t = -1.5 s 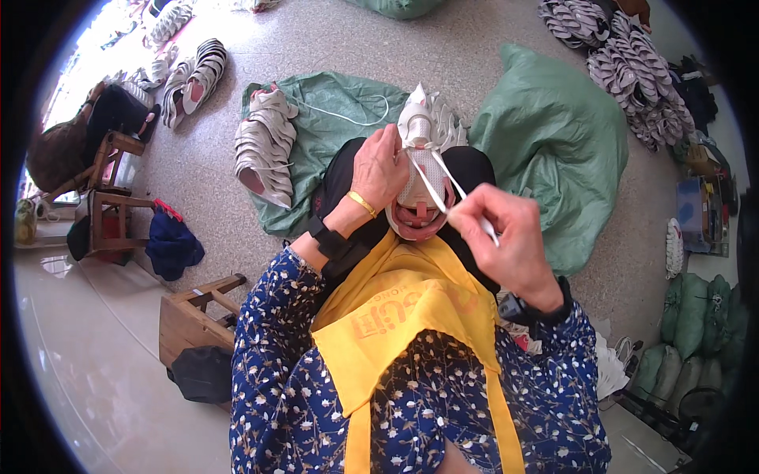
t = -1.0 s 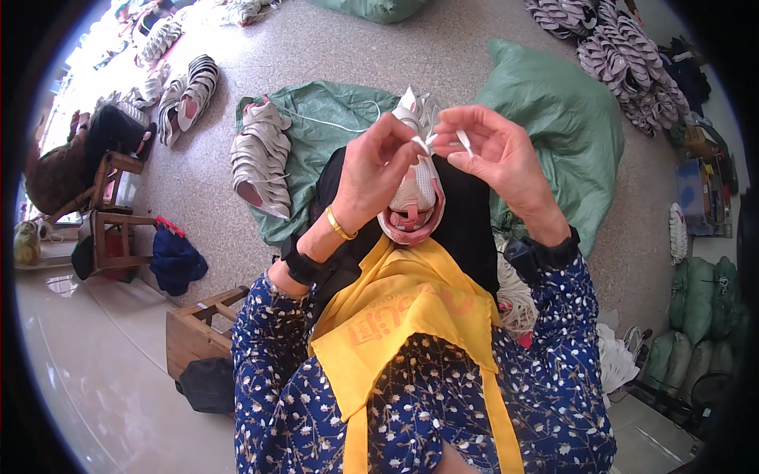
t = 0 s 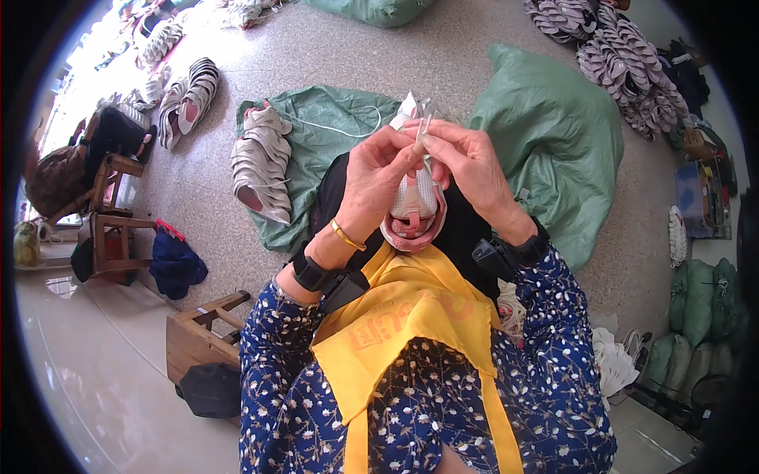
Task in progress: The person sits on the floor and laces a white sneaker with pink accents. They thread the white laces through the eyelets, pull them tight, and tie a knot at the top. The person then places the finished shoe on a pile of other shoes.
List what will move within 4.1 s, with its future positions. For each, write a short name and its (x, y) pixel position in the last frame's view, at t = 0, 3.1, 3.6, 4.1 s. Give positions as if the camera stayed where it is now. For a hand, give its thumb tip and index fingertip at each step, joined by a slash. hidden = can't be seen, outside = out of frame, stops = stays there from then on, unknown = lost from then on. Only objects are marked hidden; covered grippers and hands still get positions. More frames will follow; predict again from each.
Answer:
white shoelace: (422, 142) hidden (465, 167) (369, 180)
left hand: (421, 143)/(416, 153) (409, 146)/(405, 136) (368, 190)/(353, 187) (259, 216)/(255, 224)

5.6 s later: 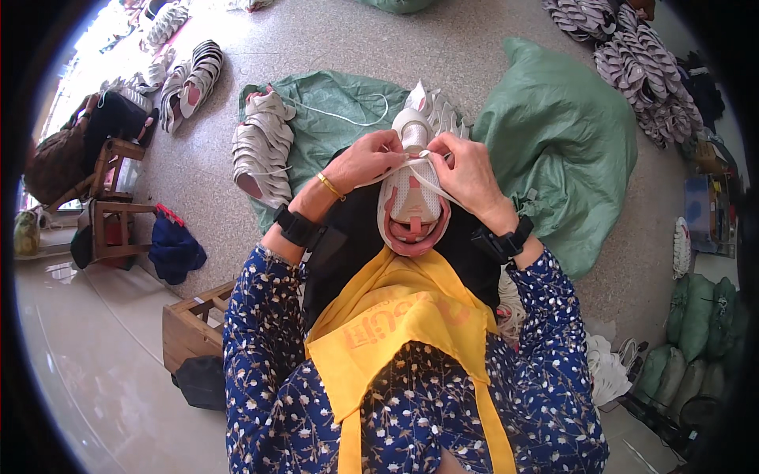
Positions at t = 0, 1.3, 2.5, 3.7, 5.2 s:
left hand: (403, 159)/(397, 161) (397, 154)/(391, 150) (404, 164)/(394, 159) (391, 158)/(386, 154) (372, 179)/(366, 176)
right hand: (433, 153)/(435, 149) (424, 181)/(435, 177) (429, 177)/(441, 167) (421, 176)/(425, 170) (446, 183)/(444, 179)

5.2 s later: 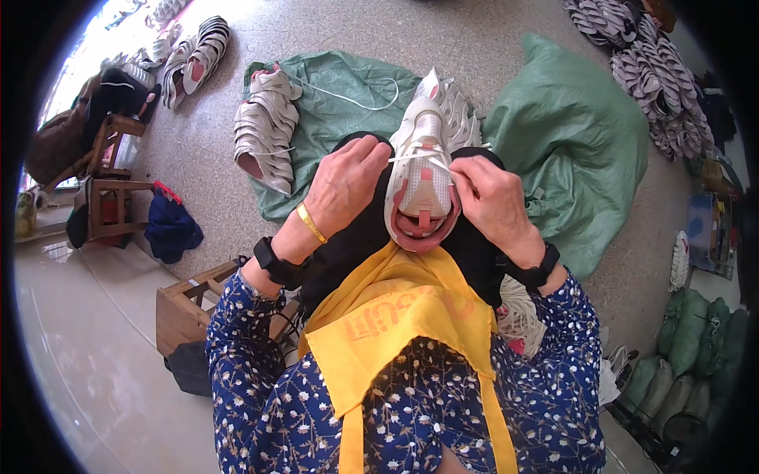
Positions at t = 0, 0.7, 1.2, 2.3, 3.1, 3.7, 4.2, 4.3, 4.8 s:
left hand: (383, 165)/(378, 161) (399, 144)/(394, 140) (388, 166)/(382, 164) (370, 171)/(363, 169) (190, 204)/(185, 210) (178, 190)/(174, 193) (330, 216)/(325, 216) (362, 205)/(355, 206) (386, 156)/(379, 157)
right hand: (459, 175)/(458, 171) (435, 153)/(436, 144) (452, 160)/(458, 158) (490, 176)/(493, 173) (592, 244)/(591, 242) (582, 247)/(580, 252) (516, 218)/(507, 213) (488, 212)/(480, 206) (461, 153)/(455, 131)

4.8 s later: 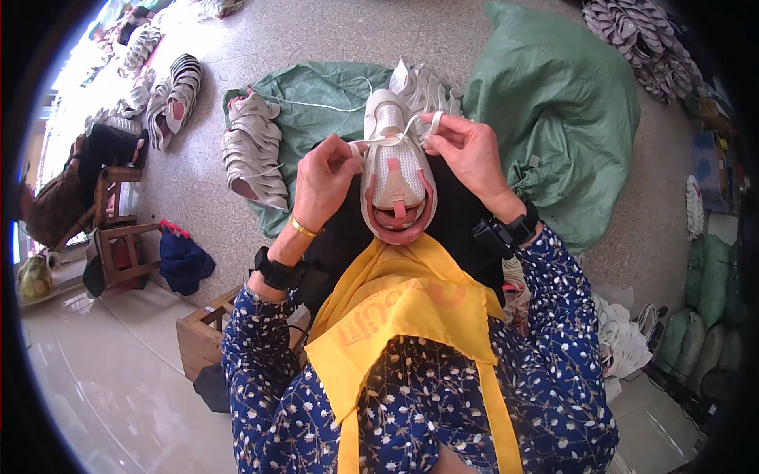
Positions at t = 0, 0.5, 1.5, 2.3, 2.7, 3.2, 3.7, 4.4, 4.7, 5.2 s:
white shoelace: (393, 140) (394, 140) (391, 140) (393, 141) (389, 141) (393, 139) (393, 138) (317, 164) stops
left hand: (355, 157)/(348, 159) (358, 154)/(353, 156) (362, 150)/(357, 150) (369, 149)/(360, 149) (377, 152)/(361, 146) (377, 159)/(367, 142) (377, 157)/(364, 141) (377, 156)/(364, 143) (373, 154)/(365, 143) (373, 150)/(368, 139)
right hand: (429, 138)/(419, 117) (424, 140)/(419, 129) (418, 147)/(419, 141) (420, 146)/(420, 140) (416, 162)/(423, 146) (428, 149)/(426, 139) (422, 152)/(419, 149) (388, 153)/(392, 147) (381, 150)/(386, 146) (381, 146)/(388, 144)

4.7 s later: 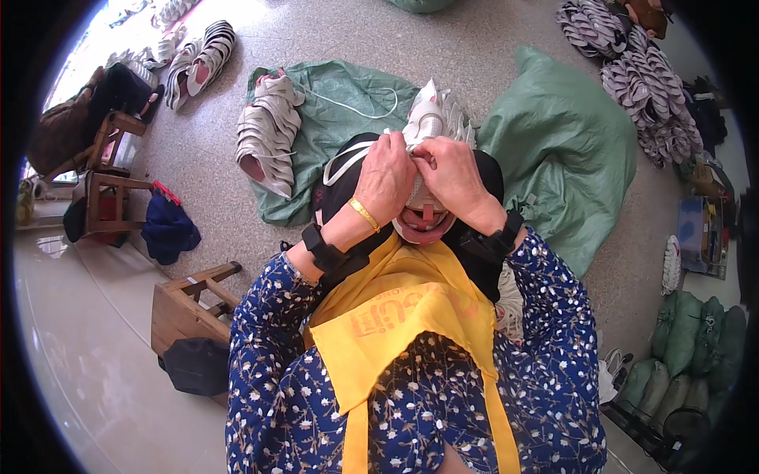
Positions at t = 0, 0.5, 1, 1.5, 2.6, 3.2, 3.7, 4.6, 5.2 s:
white shoelace: (356, 155) (357, 155) (442, 151) (441, 152) (434, 161) (435, 165) (438, 167) (437, 168) (421, 170)
left hand: (407, 159)/(402, 147) (409, 155)/(407, 144) (433, 152)/(434, 141) (438, 139)/(434, 143) (407, 149)/(401, 146) (421, 155)/(408, 157) (421, 166)/(412, 154) (414, 169)/(405, 159) (331, 186)/(318, 180)
right hand: (416, 157)/(420, 154) (418, 153)/(424, 153) (458, 153)/(462, 150) (458, 157)/(456, 165) (468, 176)/(462, 173) (458, 175)/(460, 181) (479, 160)/(478, 155) (459, 167)/(468, 173) (456, 180)/(456, 168)

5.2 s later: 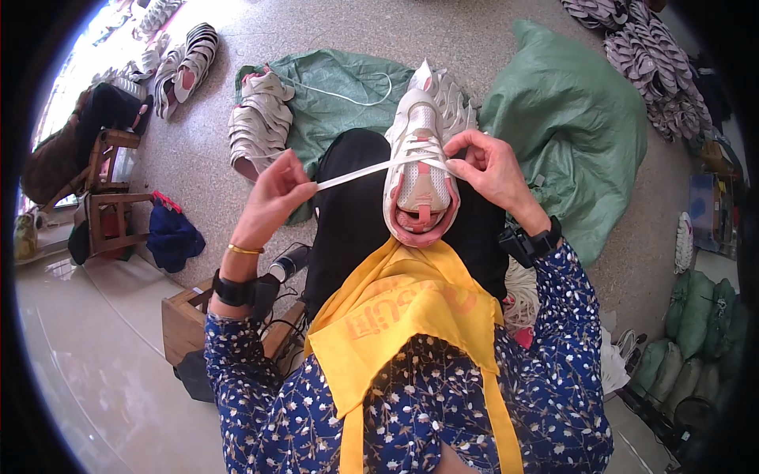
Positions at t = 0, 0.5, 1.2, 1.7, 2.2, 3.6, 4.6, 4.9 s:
left hand: (317, 184)/(302, 179) (346, 171)/(338, 168) (319, 176)/(311, 175) (221, 194)/(215, 196) (188, 192)/(183, 196) (364, 202)/(355, 199) (373, 170)/(362, 172) (372, 155)/(362, 159)
right hand: (451, 165)/(450, 152) (466, 176)/(467, 170) (521, 170)/(521, 165) (573, 193)/(571, 191) (587, 204)/(584, 200) (461, 165)/(454, 157) (448, 157)/(448, 149) (443, 157)/(446, 150)

